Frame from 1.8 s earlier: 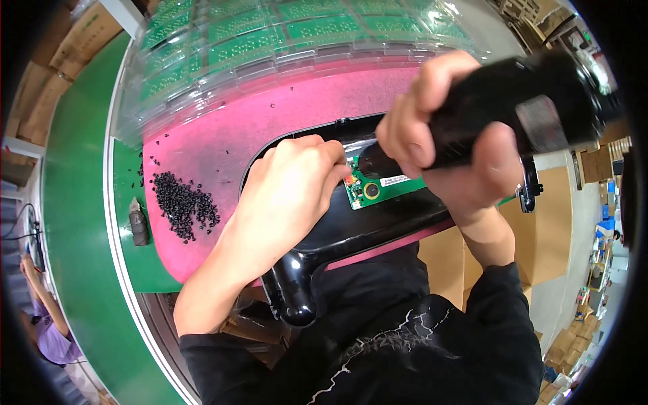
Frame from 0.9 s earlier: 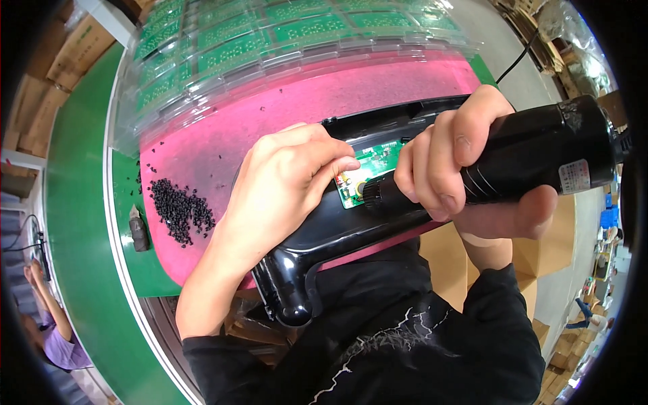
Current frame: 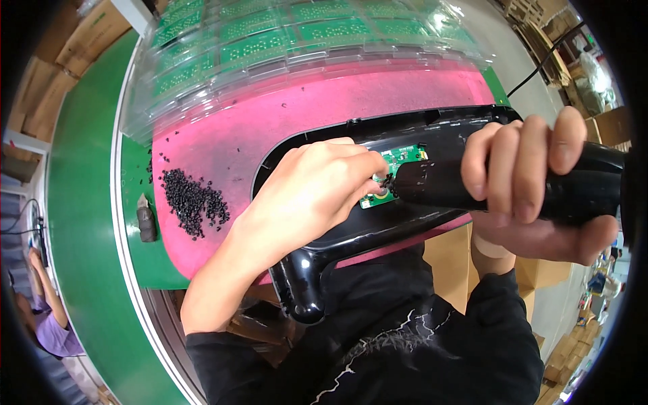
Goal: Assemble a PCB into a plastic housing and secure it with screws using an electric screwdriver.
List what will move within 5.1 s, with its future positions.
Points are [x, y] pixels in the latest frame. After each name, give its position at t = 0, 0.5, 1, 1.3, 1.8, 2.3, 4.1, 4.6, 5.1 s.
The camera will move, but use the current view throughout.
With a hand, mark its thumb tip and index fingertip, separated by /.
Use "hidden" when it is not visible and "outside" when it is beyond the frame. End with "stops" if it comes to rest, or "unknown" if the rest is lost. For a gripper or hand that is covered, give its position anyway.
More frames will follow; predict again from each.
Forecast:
black electric screwdriver: [506, 182] [546, 176] [554, 152] [542, 134] [499, 102] [480, 72] stops
black plastic housing: [390, 208] [390, 208] [390, 208] [390, 208] [409, 183] [452, 137] [73, 352] stops
black plastic housing: hidden hidden hidden hidden hidden [530, 222] [494, 195] [514, 200] [572, 144]
left hand: [365, 189]/[371, 171] [377, 191]/[400, 164] [360, 160]/[317, 122] [309, 131]/[299, 103] [319, 153]/[315, 134] [308, 183]/[296, 159] unknown
right hand: [606, 269]/[569, 158] [606, 288]/[578, 166] [576, 185]/[514, 126] [550, 156]/[490, 119] [525, 68]/[505, 68] [571, 178]/[577, 183] [479, 197]/[464, 197] [488, 200]/[480, 197] [542, 219]/[544, 221]

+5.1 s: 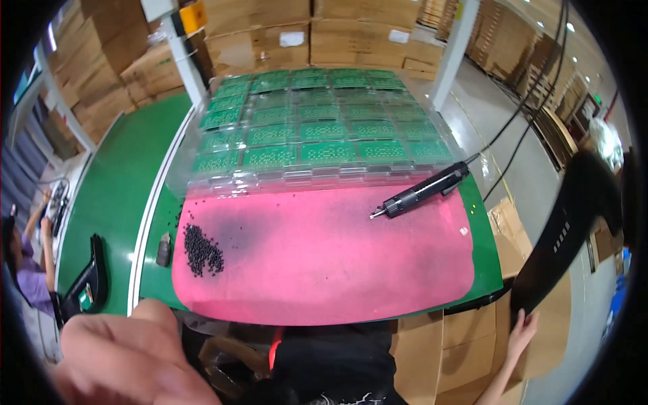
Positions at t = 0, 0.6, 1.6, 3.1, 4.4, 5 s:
black plastic housing: [562, 233] [358, 270] stops
green circuit board: hidden hidden [265, 103] [343, 270] [340, 259] [340, 262]
left hand: outside/[101, 389] [301, 235]/[302, 225] [282, 197]/[228, 147] [305, 293]/[321, 251] [306, 285]/[316, 245] [267, 235]/[266, 215]
right hand: [523, 315]/[525, 317] [423, 254]/[422, 234] [314, 176]/[293, 108] [379, 292]/[373, 248] [377, 279]/[371, 240] [411, 251]/[415, 205]

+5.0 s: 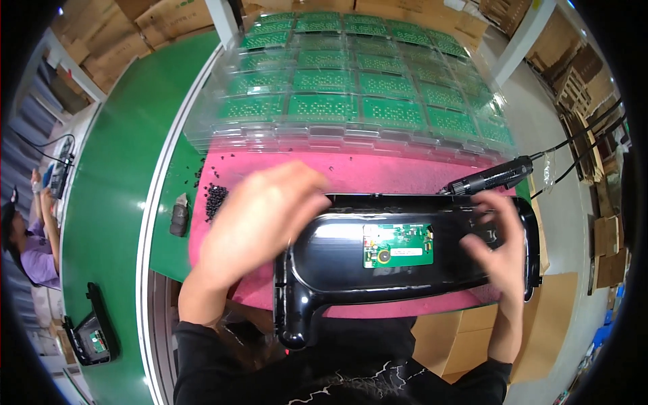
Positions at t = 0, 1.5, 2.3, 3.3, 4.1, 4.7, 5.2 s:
black electric screwdriver: [490, 177] [504, 227] [498, 288] [533, 222] [515, 216] [492, 281] [489, 277]
left hand: [318, 208]/[318, 182] [376, 251]/[384, 244] [378, 254]/[388, 234] [343, 243]/[379, 238] [335, 245]/[369, 240] [376, 259]/[392, 238] [372, 254]/[386, 233]
right hand: [469, 242]/[483, 193] [579, 216]/[537, 157] [570, 350]/[562, 268] [573, 248]/[509, 191] [522, 243]/[483, 194] [567, 346]/[550, 278] [568, 338]/[547, 268]

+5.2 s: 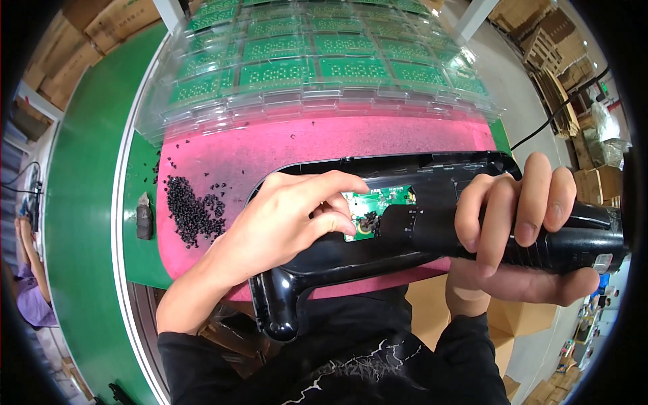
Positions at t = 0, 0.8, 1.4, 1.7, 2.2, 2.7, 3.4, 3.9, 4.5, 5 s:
black electric screwdriver: [496, 235] [478, 177] [476, 174] [468, 170] [463, 170] [485, 232] [482, 223] [468, 222] [485, 251] [523, 221]
left hand: [350, 224]/[362, 198] [330, 192]/[328, 185] [335, 201]/[331, 192] [334, 203]/[330, 193] [334, 206]/[334, 195] [348, 211]/[355, 200] [337, 207]/[346, 192] [335, 217]/[349, 198] [358, 247]/[378, 213] [339, 248]/[360, 184]
right hand: [587, 296]/[555, 217] [531, 198]/[436, 148] [541, 198]/[444, 145] [514, 191]/[428, 145] [478, 214]/[398, 148] [593, 302]/[563, 208] [548, 282]/[455, 207] [484, 317]/[405, 208] [581, 312]/[556, 233] [577, 256]/[520, 189]

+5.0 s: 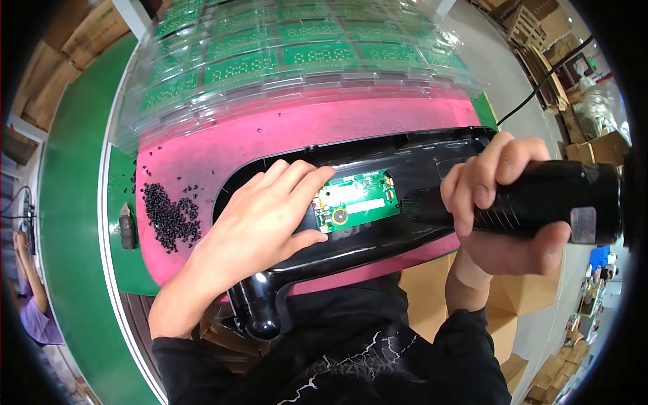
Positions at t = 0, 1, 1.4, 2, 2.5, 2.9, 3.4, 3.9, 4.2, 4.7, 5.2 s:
black electric screwdriver: [511, 200] [464, 135] [431, 102] stops
black plastic housing: [370, 208] [388, 209] [403, 204] [40, 190] [70, 237] [76, 323] stops
black plastic housing: hidden hidden hidden [463, 219] [484, 232] [479, 238] [454, 213] [386, 215] [418, 190] [400, 194] [411, 196]
green circuit board: [356, 201] [357, 202] [342, 218] [201, 286] [118, 319] [82, 332] stops
left hand: [317, 241]/[331, 173] [280, 181]/[283, 142] [271, 193]/[259, 189] [48, 289]/[48, 284] [62, 246]/[64, 240] [99, 162]/[96, 132] [326, 152]/[327, 96] [292, 178]/[298, 165] [283, 180]/[288, 168] [295, 200]/[287, 183] [303, 178]/[303, 166]
right hand: [577, 241]/[504, 164] [508, 97]/[493, 105] [567, 213]/[574, 193] [440, 221]/[447, 234] [452, 219]/[449, 227] [461, 254]/[464, 250] [535, 273]/[539, 271] [293, 87]/[284, 54] [171, 67]/[175, 44] [160, 67]/[163, 49] [164, 48]/[168, 18]

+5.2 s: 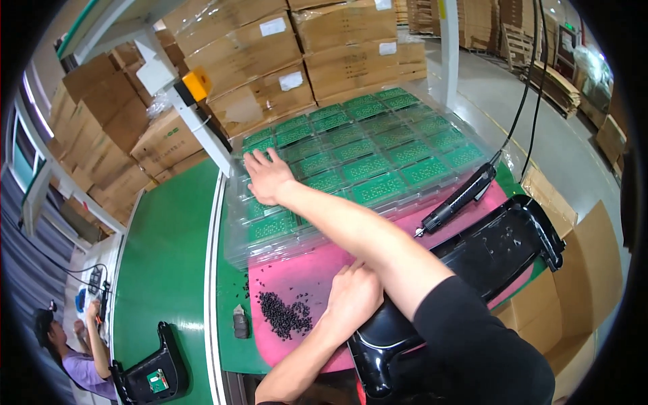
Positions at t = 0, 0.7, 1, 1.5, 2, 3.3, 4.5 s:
black electric screwdriver: [459, 199] [459, 199] [459, 199] [459, 199] [459, 199] [459, 199] [466, 188]
black plastic housing: [461, 273] [440, 286] stops
green circuit board: hidden [421, 273] [436, 331] [438, 304] [426, 283] [423, 284] [421, 289]
left hand: [378, 280]/[377, 272] [413, 301]/[427, 281] [416, 348]/[441, 326] [410, 336]/[415, 293] [405, 316]/[393, 284] [403, 321]/[397, 285] [296, 287]/[295, 282]
right hand: [250, 186]/[247, 160] [451, 288]/[453, 221] [467, 322]/[463, 311] [473, 312]/[460, 282] [458, 295]/[445, 257] [459, 293]/[443, 255] [490, 164]/[461, 156]

